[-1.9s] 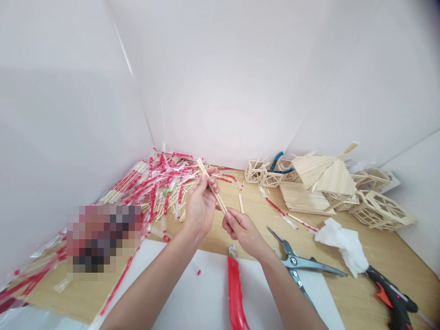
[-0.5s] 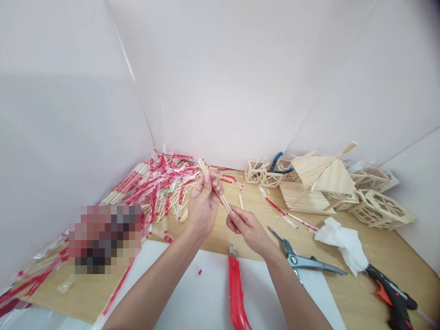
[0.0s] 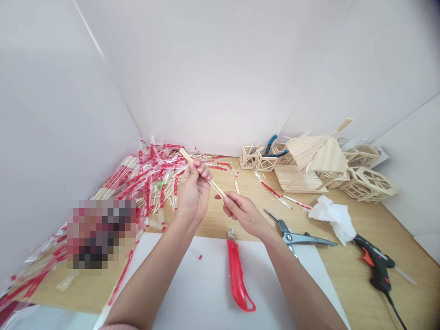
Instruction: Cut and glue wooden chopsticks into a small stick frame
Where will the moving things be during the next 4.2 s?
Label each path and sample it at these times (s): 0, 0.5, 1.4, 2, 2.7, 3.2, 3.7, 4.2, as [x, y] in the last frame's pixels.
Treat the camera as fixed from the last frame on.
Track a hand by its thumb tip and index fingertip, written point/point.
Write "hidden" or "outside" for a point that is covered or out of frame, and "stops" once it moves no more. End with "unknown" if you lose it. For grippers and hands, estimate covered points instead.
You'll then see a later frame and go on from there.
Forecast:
bundle of wooden chopsticks: [204, 175] [205, 174] [220, 188] [218, 191] [215, 193] [219, 199] [216, 194] [186, 170]
gray cutting shears: [291, 239] [291, 239] [291, 239] [301, 247] [220, 218] [227, 217] [225, 212] [214, 194]
left hand: [197, 162]/[198, 167] [200, 163]/[198, 167] [213, 174]/[212, 177] [209, 175]/[203, 175] [203, 175]/[195, 173] [207, 179]/[198, 175] [205, 178]/[194, 174] [183, 164]/[185, 172]
right hand: [226, 198]/[217, 201] [228, 202]/[227, 208] [259, 200]/[251, 196] [322, 272]/[308, 238] [224, 243]/[230, 214] [227, 231]/[237, 210] [227, 224]/[232, 207] [211, 206]/[210, 198]

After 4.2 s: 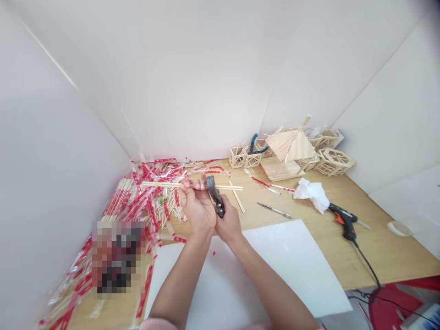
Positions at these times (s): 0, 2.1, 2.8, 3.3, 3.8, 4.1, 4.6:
bundle of wooden chopsticks: [192, 186] [182, 188] [191, 183] [210, 188] [214, 190] [227, 187] [254, 210]
gray cutting shears: [217, 200] [202, 194] [242, 202] [257, 191] [263, 196] [274, 181] [286, 191]
left hand: [188, 183]/[192, 188] [184, 179]/[192, 181] [188, 180]/[186, 181] [212, 185]/[214, 186] [219, 188]/[221, 189] [231, 191]/[237, 190] [256, 210]/[264, 214]
right hand: [216, 210]/[213, 203] [204, 211]/[202, 217] [234, 206]/[233, 213] [235, 204]/[239, 195] [237, 196]/[237, 193] [249, 187]/[249, 186] [267, 205]/[263, 201]

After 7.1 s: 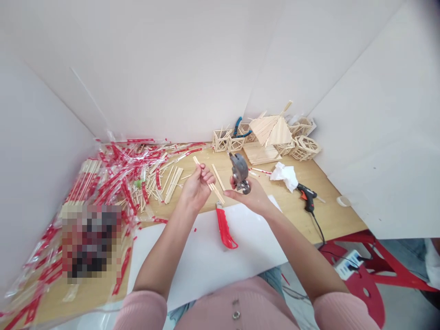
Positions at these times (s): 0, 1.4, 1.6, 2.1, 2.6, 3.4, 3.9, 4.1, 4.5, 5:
bundle of wooden chopsticks: [209, 181] [212, 181] [212, 181] [213, 181] [213, 181] [226, 177] [211, 184] [212, 182] [210, 181] [208, 181]
gray cutting shears: [241, 179] [235, 178] [239, 176] [236, 178] [235, 179] [260, 174] [279, 175] [249, 181] [242, 174] [245, 178]
left hand: [201, 164]/[202, 167] [208, 165]/[207, 167] [207, 165]/[208, 166] [208, 165]/[209, 167] [209, 166]/[209, 167] [230, 180]/[230, 190] [205, 165]/[204, 170] [206, 166]/[206, 169] [203, 164]/[205, 168] [202, 164]/[202, 167]
right hand: [226, 193]/[232, 186] [222, 192]/[224, 189] [225, 191]/[225, 187] [222, 191]/[226, 190] [223, 192]/[225, 190] [256, 179]/[254, 172] [258, 183]/[260, 180] [232, 195]/[236, 190] [222, 190]/[225, 187] [224, 189]/[227, 185]

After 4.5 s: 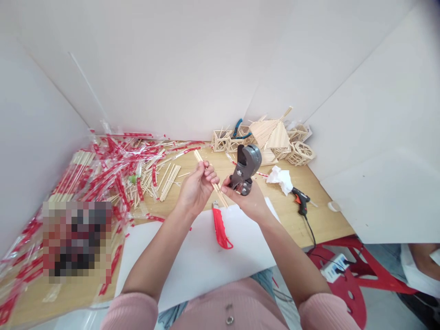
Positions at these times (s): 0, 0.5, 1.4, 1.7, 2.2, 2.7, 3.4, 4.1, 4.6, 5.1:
bundle of wooden chopsticks: [211, 179] [209, 179] [229, 196] [229, 196] [228, 194] [226, 192] [216, 182] [216, 181] stops
gray cutting shears: [243, 174] [246, 178] [253, 149] [253, 148] [252, 149] [253, 150] [242, 178] [241, 179] [232, 188] [239, 185]
left hand: [205, 162]/[206, 166] [203, 162]/[203, 165] [228, 175]/[231, 179] [228, 175]/[231, 179] [227, 175]/[230, 178] [224, 172]/[227, 176] [210, 166]/[211, 168] stops
right hand: [223, 189]/[225, 186] [225, 188]/[227, 184] [236, 161]/[233, 161] [234, 161]/[232, 160] [234, 162]/[231, 161] [235, 163]/[235, 162] [226, 189]/[229, 187] [225, 192]/[229, 188] stops

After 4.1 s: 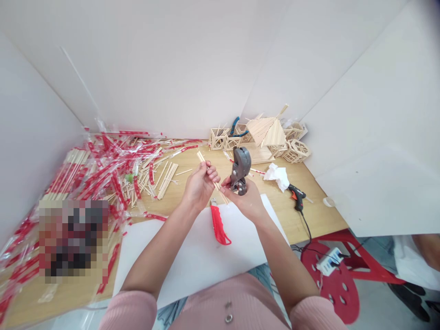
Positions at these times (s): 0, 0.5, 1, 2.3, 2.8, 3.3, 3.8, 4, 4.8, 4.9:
bundle of wooden chopsticks: [213, 178] [211, 174] [212, 175] [242, 191] [239, 191] [232, 183] [221, 174] [213, 164] [217, 168] [217, 168]
gray cutting shears: [239, 175] [229, 183] [236, 180] [278, 183] [276, 182] [267, 175] [252, 162] [246, 146] [246, 153] [246, 153]
left hand: [208, 162]/[209, 165] [207, 163]/[210, 165] [208, 163]/[210, 165] [236, 197]/[233, 205] [234, 195]/[226, 206] [231, 188]/[226, 197] [227, 174]/[226, 181] [218, 164]/[218, 171] [220, 171]/[220, 179] [221, 172]/[221, 180]
right hand: [223, 188]/[226, 184] [222, 191]/[224, 184] [222, 191]/[226, 185] [282, 175]/[281, 163] [280, 174]/[279, 163] [271, 167]/[272, 164] [255, 155]/[260, 156] [248, 150]/[253, 144] [251, 155]/[250, 144] [251, 155]/[250, 144]

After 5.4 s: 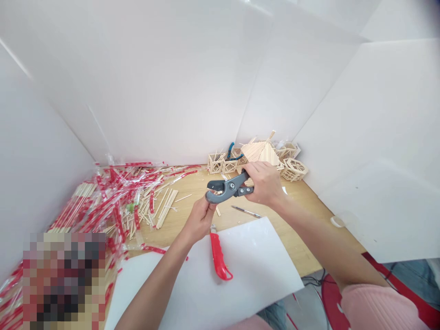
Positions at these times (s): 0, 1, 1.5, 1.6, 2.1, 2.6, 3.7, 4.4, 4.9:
bundle of wooden chopsticks: [212, 197] [200, 197] [195, 198] [195, 199] [196, 198] [197, 198] [216, 195] [212, 201] [205, 195]
gray cutting shears: [234, 186] [239, 173] [248, 214] [248, 219] [249, 214] stops
right hand: [245, 184]/[243, 175] [242, 175]/[247, 171] [247, 220]/[252, 209] [247, 226]/[252, 212] [216, 213]/[214, 205] [209, 209]/[204, 205] [224, 194]/[218, 187] [217, 189]/[213, 186] [214, 189]/[212, 188]

